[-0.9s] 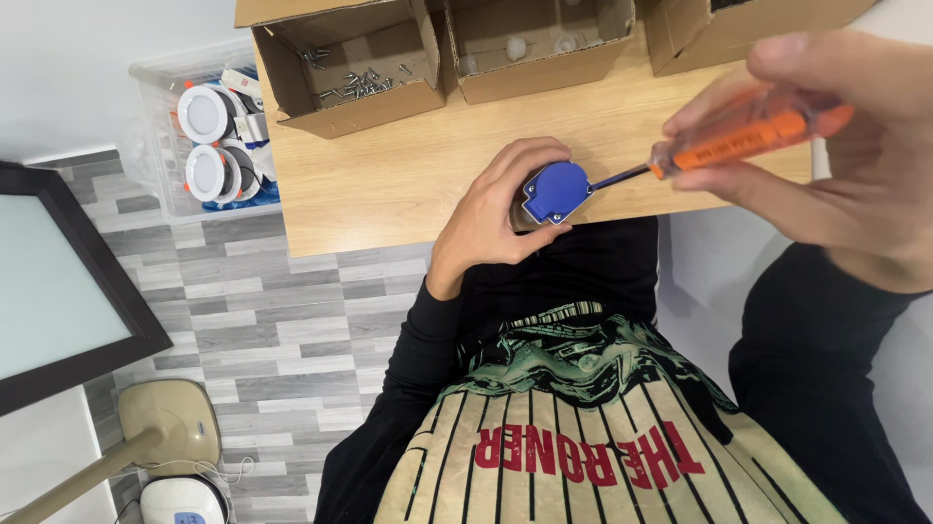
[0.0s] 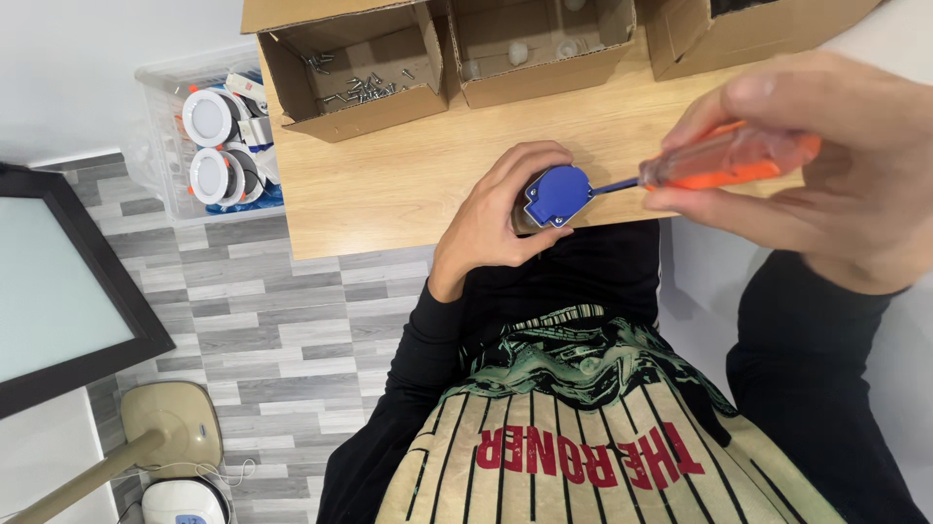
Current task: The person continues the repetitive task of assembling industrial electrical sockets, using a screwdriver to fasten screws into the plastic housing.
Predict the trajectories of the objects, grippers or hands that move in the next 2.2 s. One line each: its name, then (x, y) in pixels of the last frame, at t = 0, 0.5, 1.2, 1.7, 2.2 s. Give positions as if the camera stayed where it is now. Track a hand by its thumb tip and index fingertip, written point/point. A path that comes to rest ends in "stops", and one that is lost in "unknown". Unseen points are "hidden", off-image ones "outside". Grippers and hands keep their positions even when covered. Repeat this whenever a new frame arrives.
orange-handled screwdriver: (710, 163) (716, 160) (713, 177) (716, 192) (716, 162)
right hand: (650, 207)/(685, 154) (648, 199)/(743, 83) (639, 188)/(737, 110) (723, 204)/(722, 129) (641, 160)/(732, 100)

